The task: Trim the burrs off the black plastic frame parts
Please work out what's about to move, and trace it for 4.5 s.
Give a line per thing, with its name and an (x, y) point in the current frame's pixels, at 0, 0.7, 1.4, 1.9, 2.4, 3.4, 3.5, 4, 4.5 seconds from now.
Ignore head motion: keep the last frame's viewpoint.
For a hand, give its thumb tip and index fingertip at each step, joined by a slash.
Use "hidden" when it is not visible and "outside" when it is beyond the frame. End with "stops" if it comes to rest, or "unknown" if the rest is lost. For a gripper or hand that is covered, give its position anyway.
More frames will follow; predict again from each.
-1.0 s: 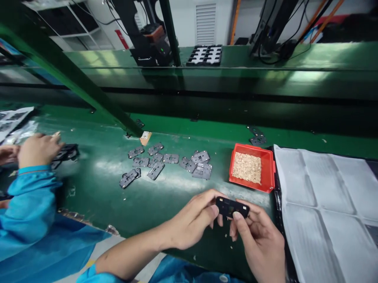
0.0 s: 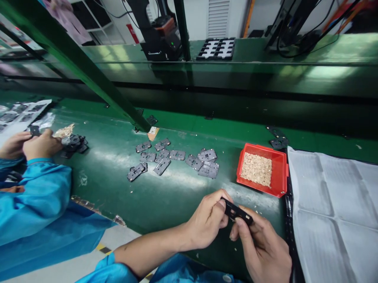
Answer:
black plastic frame part: (237, 211) (239, 208) (244, 210) (244, 211) (237, 206) (236, 217) (237, 218) (240, 222) (241, 222)
left hand: (226, 196)/(229, 211) (231, 211)/(228, 220) (241, 229)/(244, 231) (241, 229)/(240, 233) (230, 215)/(230, 226) (238, 217)/(231, 235) (239, 218)/(233, 237) (241, 225)/(237, 246) (242, 220)/(237, 242)
right hand: (238, 222)/(238, 209) (247, 218)/(256, 203) (247, 220)/(238, 218) (246, 221)/(241, 220) (260, 226)/(264, 232) (259, 228)/(251, 222) (261, 229)/(253, 224) (262, 232)/(255, 226) (264, 230)/(254, 229)

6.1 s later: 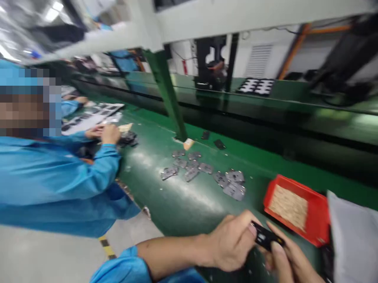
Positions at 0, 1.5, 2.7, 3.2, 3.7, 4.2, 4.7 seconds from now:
black plastic frame part: (267, 237) (261, 238) (264, 249) (265, 254) (251, 250) (241, 243) (230, 193)
left hand: (261, 233)/(262, 238) (251, 217)/(250, 234) (252, 235)/(257, 248) (252, 243)/(258, 257) (243, 232)/(244, 252) (229, 224)/(226, 238) (225, 189)/(225, 190)

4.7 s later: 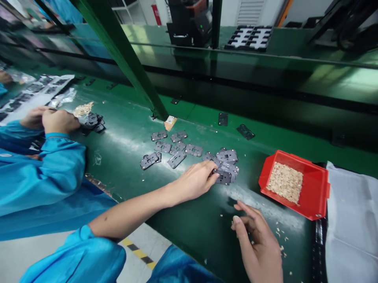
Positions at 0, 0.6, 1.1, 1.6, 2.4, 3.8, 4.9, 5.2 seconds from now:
black plastic frame part: (194, 150) (194, 150) (243, 214) (254, 232) (258, 232) (260, 237) (277, 238) (278, 244)
left hand: (215, 174)/(216, 175) (195, 153)/(196, 146) (240, 221)/(240, 221) (256, 242)/(253, 240) (247, 214)/(243, 234) (246, 217)/(239, 233) (274, 237)/(267, 248) (276, 239)/(265, 253)
right hand: (238, 219)/(238, 204) (234, 231)/(228, 226) (248, 220)/(248, 216) (263, 235)/(261, 238) (261, 240)/(262, 258) (260, 246)/(258, 263) (284, 250)/(282, 253) (294, 261)/(295, 254)

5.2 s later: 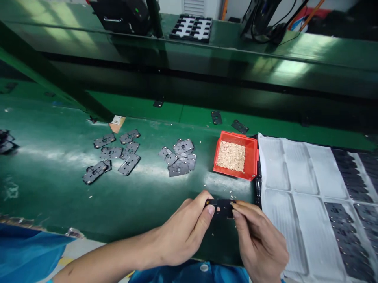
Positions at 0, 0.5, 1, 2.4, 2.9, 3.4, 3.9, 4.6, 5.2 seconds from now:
black plastic frame part: (220, 208) (220, 209) (220, 209) (214, 207) (209, 208) (213, 210) (208, 212) (212, 212) (210, 214)
left hand: (215, 205)/(210, 220) (215, 206)/(209, 222) (214, 202)/(209, 217) (202, 199)/(200, 215) (198, 191)/(195, 211) (200, 202)/(202, 220) (203, 204)/(200, 219) (199, 206)/(203, 222) (201, 206)/(200, 225)
right hand: (236, 216)/(233, 211) (236, 215)/(230, 210) (237, 216)/(232, 217) (225, 216)/(219, 202) (219, 220)/(216, 204) (223, 207)/(217, 209) (223, 210)/(213, 206) (223, 207)/(215, 206) (222, 206)/(214, 208)

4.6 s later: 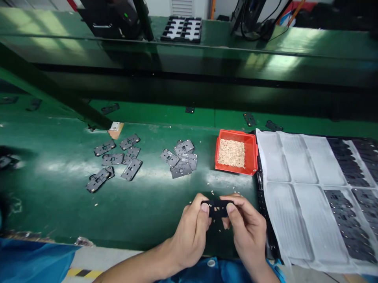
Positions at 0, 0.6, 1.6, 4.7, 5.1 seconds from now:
black plastic frame part: (217, 208) (217, 211) (203, 201) (185, 168) (185, 168)
black plastic frame part: (190, 109) (190, 109) (190, 109) (109, 175) (208, 209)
black plastic frame part: (110, 108) (110, 108) (110, 108) (124, 191) (127, 190)
left hand: (205, 203)/(210, 219) (207, 204)/(207, 223) (187, 199)/(192, 210) (127, 173)/(128, 175) (212, 223)/(208, 209)
right hand: (228, 203)/(220, 202) (226, 202)/(219, 205) (207, 197)/(205, 196) unknown

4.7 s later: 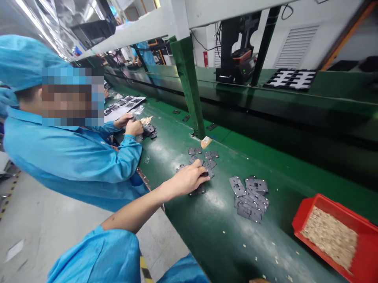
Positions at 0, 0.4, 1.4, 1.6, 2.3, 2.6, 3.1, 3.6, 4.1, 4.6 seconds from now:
black plastic frame part: (204, 175) (281, 277) outside outside outside outside outside outside outside outside
left hand: (209, 180)/(206, 181) outside/(276, 275) (295, 281)/outside outside (284, 281)/(273, 277) (295, 279)/outside (284, 257)/(275, 277) (281, 257)/(273, 273) (279, 274)/(277, 279) outside

